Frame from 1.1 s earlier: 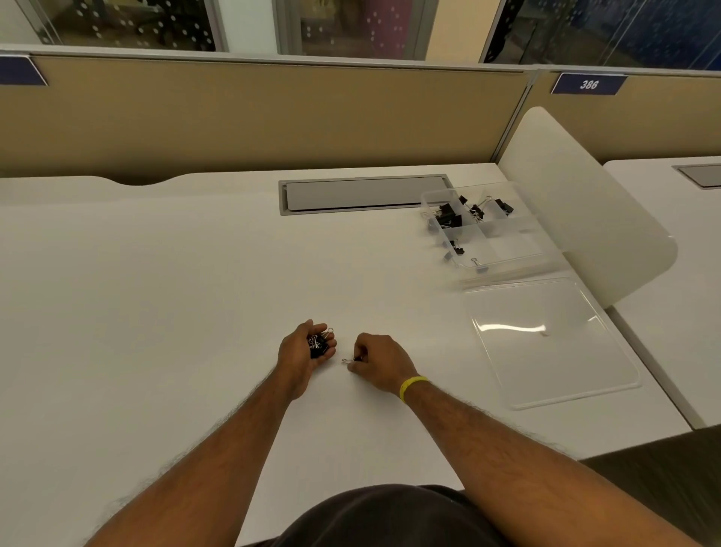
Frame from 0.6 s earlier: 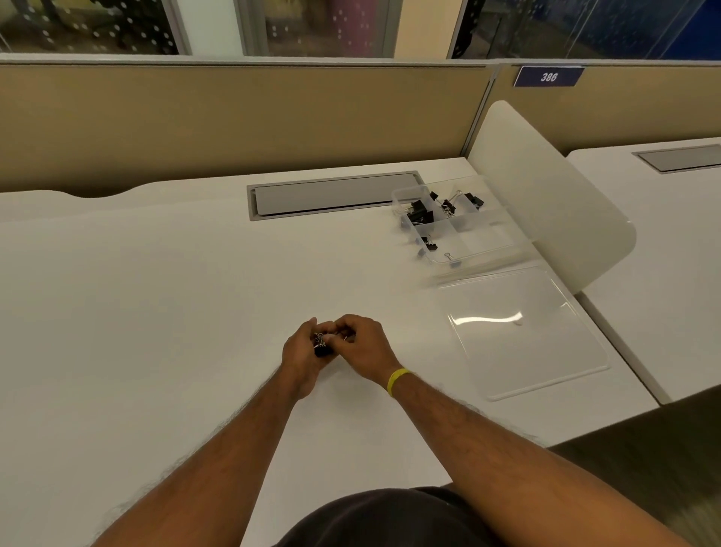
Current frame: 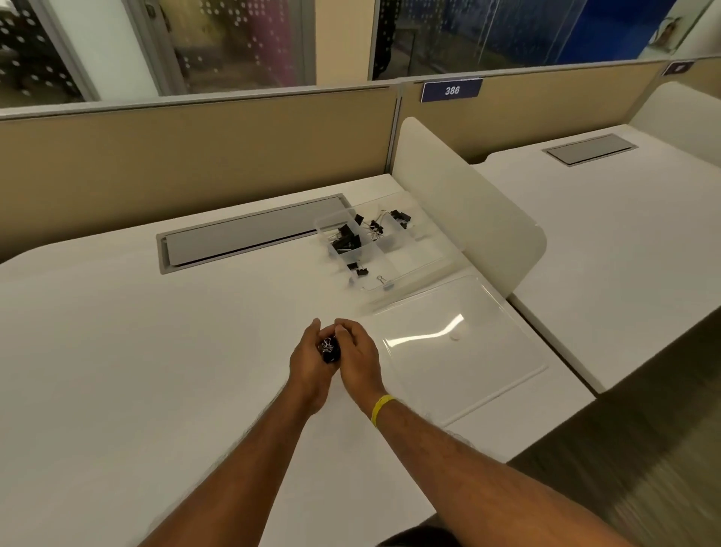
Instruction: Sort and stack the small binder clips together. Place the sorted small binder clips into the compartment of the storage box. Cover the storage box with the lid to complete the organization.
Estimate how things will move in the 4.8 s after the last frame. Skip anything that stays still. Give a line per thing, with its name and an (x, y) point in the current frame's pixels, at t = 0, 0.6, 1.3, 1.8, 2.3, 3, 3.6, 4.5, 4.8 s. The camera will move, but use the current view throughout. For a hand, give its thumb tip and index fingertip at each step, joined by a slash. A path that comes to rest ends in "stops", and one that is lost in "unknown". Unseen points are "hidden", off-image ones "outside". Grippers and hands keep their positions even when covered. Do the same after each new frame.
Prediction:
bunch of small black binder clips: (329, 350) (400, 277) (396, 262) stops
clear plastic lid: (460, 343) (460, 343) (460, 343) (460, 343) (460, 343) (455, 346) (449, 362) (311, 290) (303, 237)
left hand: (325, 322)/(349, 332) (401, 243)/(401, 244) (335, 249)/(339, 247) (344, 267)/(340, 266) (358, 313)/(351, 296) (394, 345)/(376, 338) (384, 347)/(391, 346) (223, 289)/(238, 288) (222, 208)/(253, 224)
right hand: (343, 327)/(334, 322) (405, 251)/(399, 256) (411, 220)/(399, 234) (372, 256)/(367, 252) (407, 286)/(405, 275) (475, 328)/(497, 309) (481, 322)/(492, 316) (345, 342)/(344, 305) (361, 268)/(348, 250)

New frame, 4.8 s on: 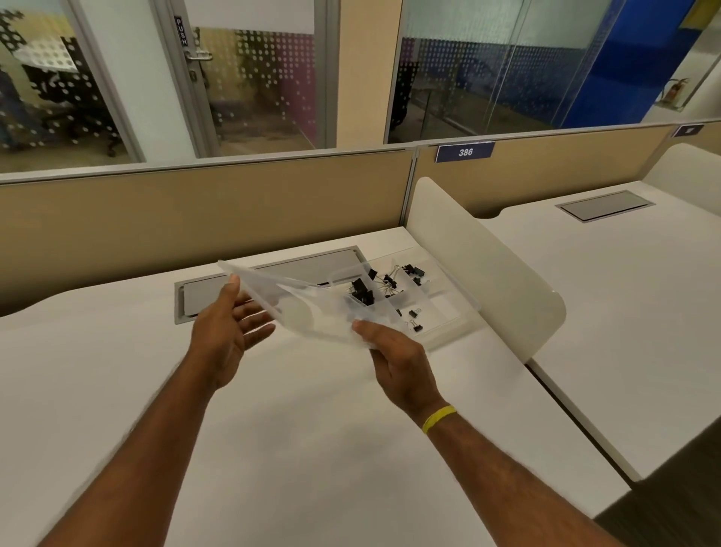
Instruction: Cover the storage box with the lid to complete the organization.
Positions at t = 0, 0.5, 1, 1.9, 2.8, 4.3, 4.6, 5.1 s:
clear plastic lid: (315, 307) (401, 248) (415, 278) (403, 292) (402, 294) (398, 301) (401, 295) (403, 296)
left hand: (238, 277)/(268, 290) (334, 304)/(328, 306) (369, 313)/(350, 302) (357, 312)/(340, 300) (399, 305)/(368, 287) (389, 301)/(353, 268) (394, 304)/(363, 278) (387, 338)/(361, 315)
right hand: (373, 338)/(360, 319) (420, 282)/(418, 270) (434, 298)/(436, 293) (423, 312)/(434, 347) (434, 297)/(438, 281) (395, 291)/(394, 258) (411, 298)/(415, 274) (436, 323)/(442, 301)

